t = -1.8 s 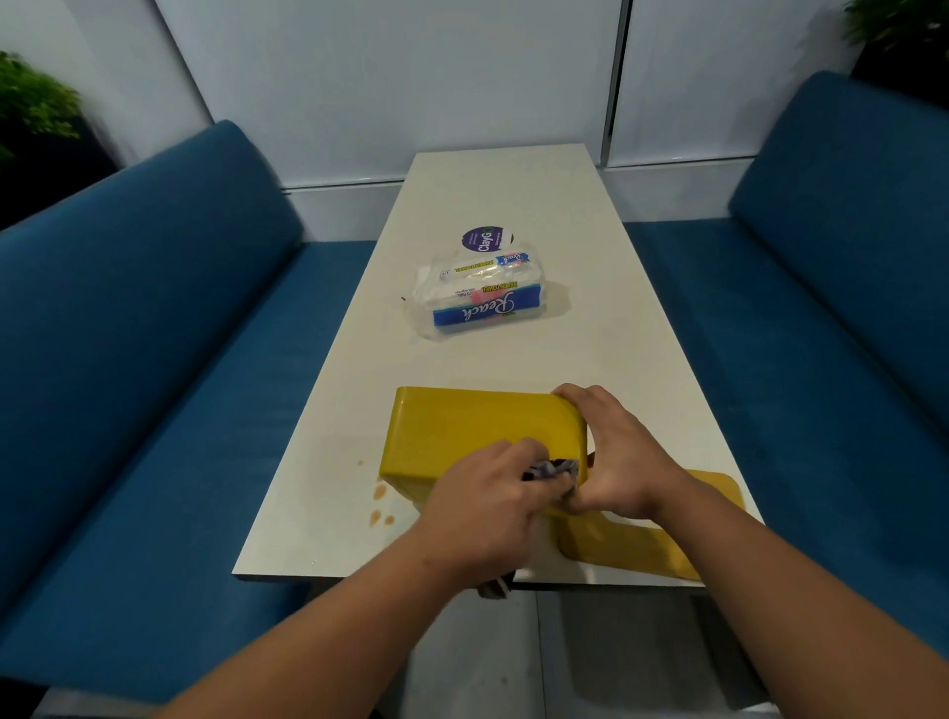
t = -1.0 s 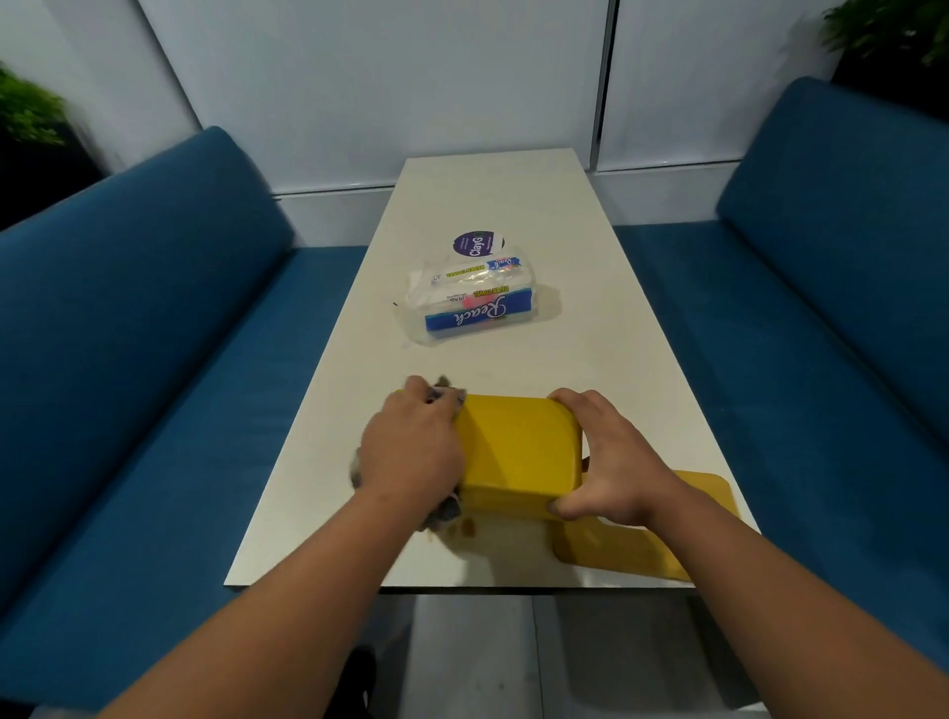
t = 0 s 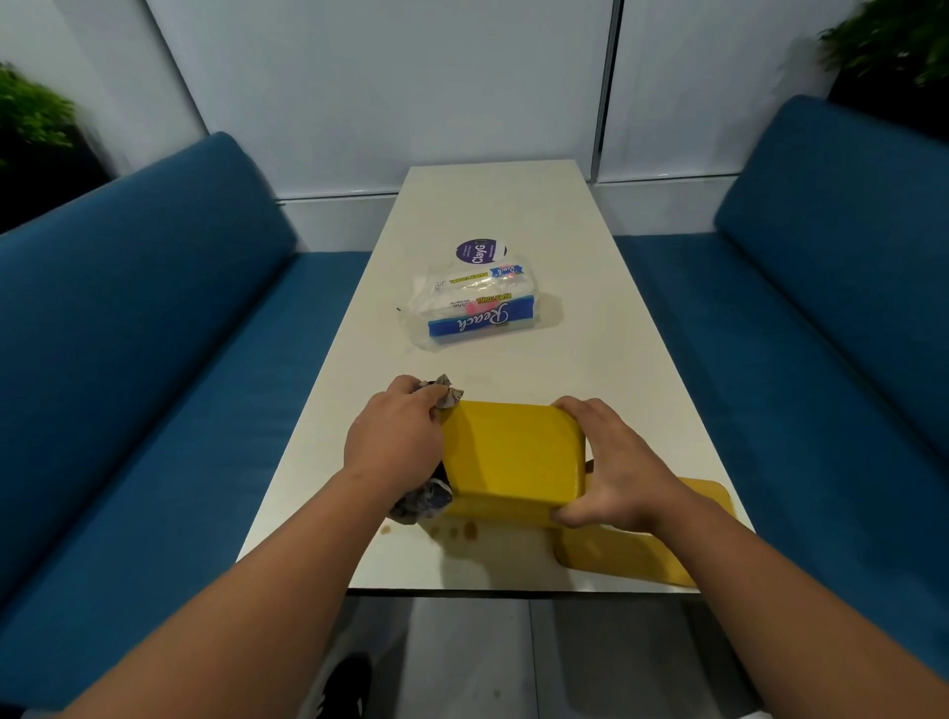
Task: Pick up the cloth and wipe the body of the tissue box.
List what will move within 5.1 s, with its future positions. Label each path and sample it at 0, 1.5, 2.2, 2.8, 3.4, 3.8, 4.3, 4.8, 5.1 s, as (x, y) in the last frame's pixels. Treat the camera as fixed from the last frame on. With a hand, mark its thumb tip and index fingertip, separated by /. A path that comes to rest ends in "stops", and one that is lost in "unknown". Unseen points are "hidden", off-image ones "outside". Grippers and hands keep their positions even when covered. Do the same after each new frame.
yellow tissue box: (501, 460) (460, 403) (478, 410) (483, 415) (484, 416) (483, 416) (480, 410) (479, 419) (473, 419)
grey patterned cloth: (426, 489) (384, 449) (463, 402) (455, 406) (455, 395) (437, 385) (490, 395) (394, 468) (380, 467)
left hand: (435, 394)/(446, 380) (368, 379)/(388, 352) (450, 425)/(477, 399) (464, 407)/(471, 404) (459, 405)/(471, 393) (449, 394)/(451, 392) (494, 411)/(503, 405) (417, 398)/(422, 385) (414, 404)/(430, 391)
right hand: (545, 518)/(550, 401) (475, 455)/(514, 340) (490, 452)/(518, 351) (493, 448)/(522, 349) (496, 451)/(521, 352) (493, 463)/(521, 354) (495, 471)/(519, 361) (488, 458)/(523, 331) (489, 449)/(504, 330)

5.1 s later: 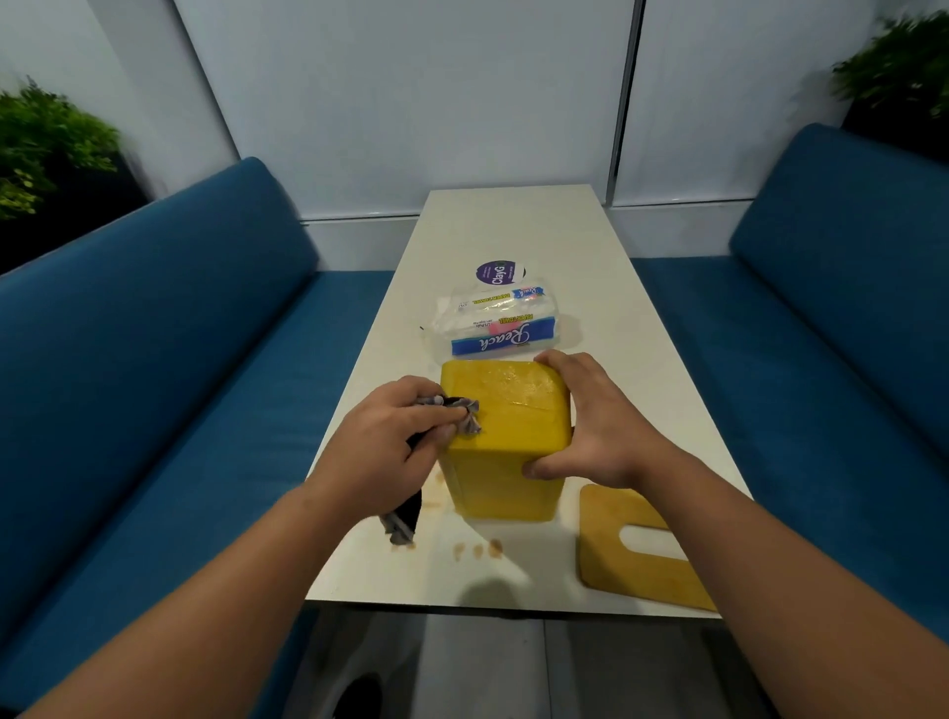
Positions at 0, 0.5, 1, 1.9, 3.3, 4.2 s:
grey patterned cloth: (415, 482) (406, 463) (400, 444) (442, 430) (405, 498) (466, 476)
left hand: (449, 422)/(463, 409) (452, 386)/(466, 379) (454, 367)/(471, 360) (540, 370)/(556, 363) (514, 442)/(529, 445) (519, 370)/(542, 363)

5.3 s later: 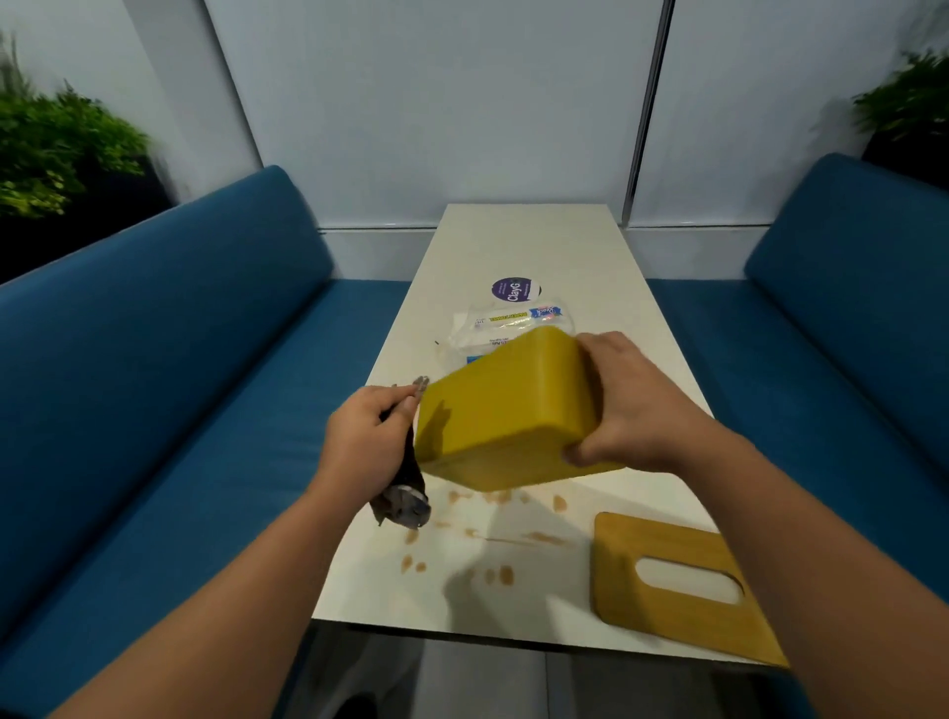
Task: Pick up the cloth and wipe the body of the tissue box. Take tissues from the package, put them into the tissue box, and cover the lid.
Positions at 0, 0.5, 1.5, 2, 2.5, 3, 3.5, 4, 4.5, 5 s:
yellow tissue box: (512, 411) (530, 423) (493, 443) (497, 492) (492, 506) (547, 442) stops
grey patterned cloth: (402, 489) (462, 501) (346, 508) (383, 588) (381, 603) (448, 461) (636, 396) (634, 451) (609, 466) (609, 466)
left hand: (411, 393)/(421, 385) (488, 392)/(505, 382) (396, 428)/(388, 452) (405, 477)/(406, 508) (404, 492)/(405, 521) (449, 340)/(456, 370) (611, 370)/(606, 369) (608, 419)/(605, 422) (491, 313)/(496, 319) (449, 317)/(444, 332)
right hand: (560, 458)/(564, 339) (568, 488)/(599, 379) (578, 485)/(585, 390) (585, 489)/(563, 477) (582, 497)/(566, 484) (517, 416)/(537, 381) (679, 361)/(660, 372) (679, 426)/(672, 441) (593, 316)/(602, 319) (565, 316)/(575, 324)

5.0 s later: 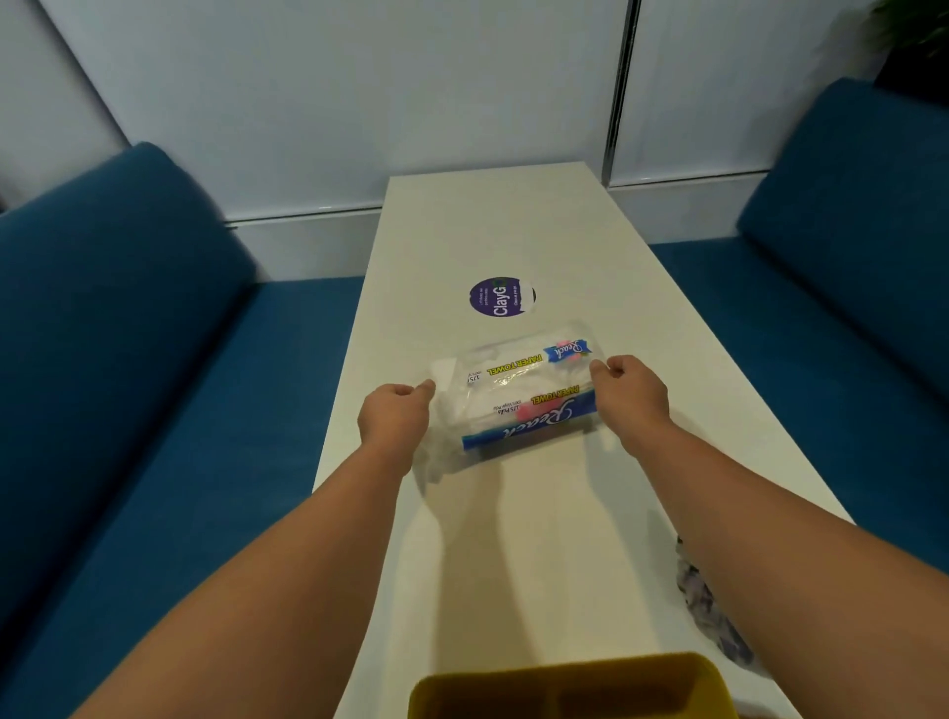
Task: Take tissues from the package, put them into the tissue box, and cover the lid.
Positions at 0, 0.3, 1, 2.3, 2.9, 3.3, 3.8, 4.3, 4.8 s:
clear plastic tissue package: (516, 397) (514, 395) (521, 394) (526, 394) (529, 395) (558, 411) (564, 408) stops
stack of white tissues: (510, 397) (508, 395) (513, 396) (517, 398) (519, 400) (465, 419) (457, 415) (458, 415) (437, 431)
left hand: (425, 378)/(420, 398) (458, 365)/(449, 404) (484, 376)/(477, 398) (487, 376)/(479, 372) (492, 382)/(487, 383) (432, 401)/(435, 413) (416, 398)/(424, 408) (419, 401)/(425, 401) (392, 418)/(407, 423)
right hand: (600, 357)/(610, 362) (593, 346)/(599, 367) (616, 357)/(606, 369) (616, 361)/(605, 374) (620, 360)/(607, 372) (651, 361)/(642, 372) (660, 366)/(650, 377) stops

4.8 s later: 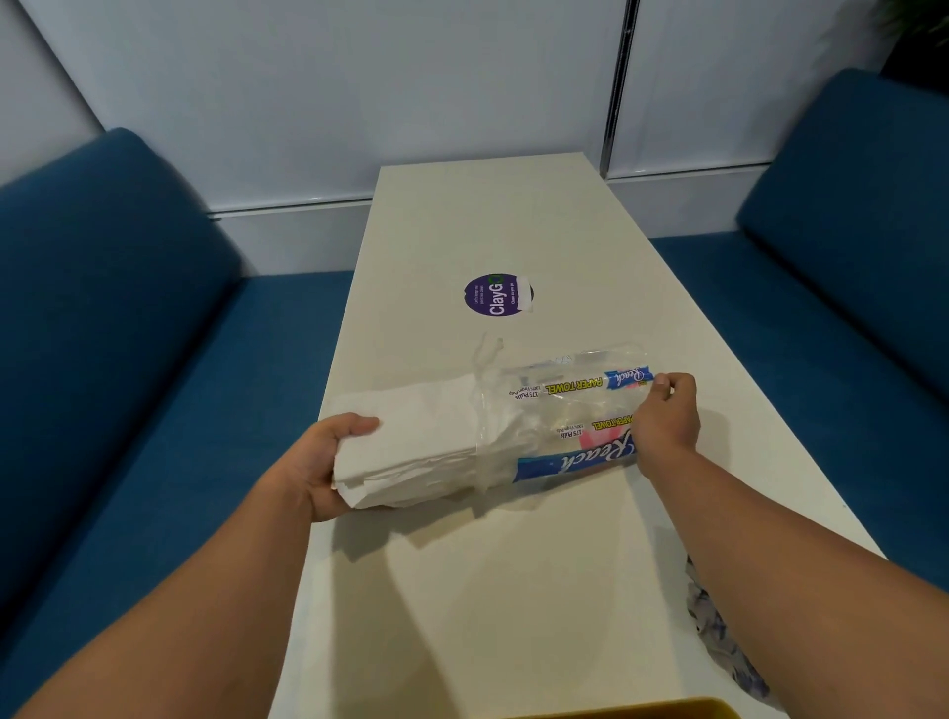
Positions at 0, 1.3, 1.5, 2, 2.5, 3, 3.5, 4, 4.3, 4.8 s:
clear plastic tissue package: (566, 420) (592, 442) stops
stack of white tissues: (430, 440) (429, 382) (469, 479) (540, 567) (542, 672) (544, 685) (538, 679) (546, 677) outside (550, 701)
left hand: (381, 428)/(398, 431) (289, 468)/(362, 385) (382, 545)/(399, 504) (364, 672)/(485, 649) outside outside outside outside outside outside
right hand: (666, 376)/(655, 386) (716, 378)/(562, 414) (787, 426)/(600, 494) (739, 694)/(728, 661) outside outside outside outside outside/(697, 697) outside

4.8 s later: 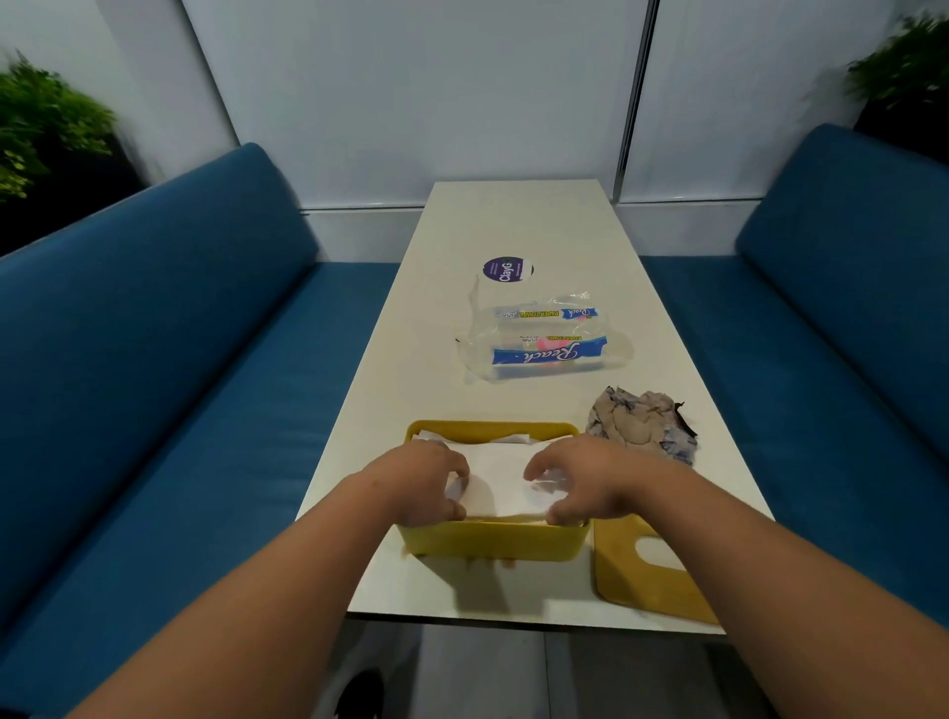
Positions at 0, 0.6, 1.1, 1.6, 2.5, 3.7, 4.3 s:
wooden slotted lid: (660, 563) (660, 563) (660, 563) (660, 563) (660, 563) (799, 525) (553, 471)
stack of white tissues: (497, 477) (506, 481) (497, 482) (493, 485) (451, 471) stops
left hand: (470, 506)/(471, 466) (502, 492)/(495, 476) (471, 467)/(469, 470) (453, 460)/(453, 460) (619, 447)/(614, 426) (714, 496)/(683, 453) (496, 454)/(451, 439)
right hand: (542, 510)/(520, 468) (540, 461)/(534, 457) (532, 449)/(538, 455) (554, 463)/(542, 454) (668, 433)/(659, 421) (831, 520)/(872, 527) (583, 446)/(616, 422)

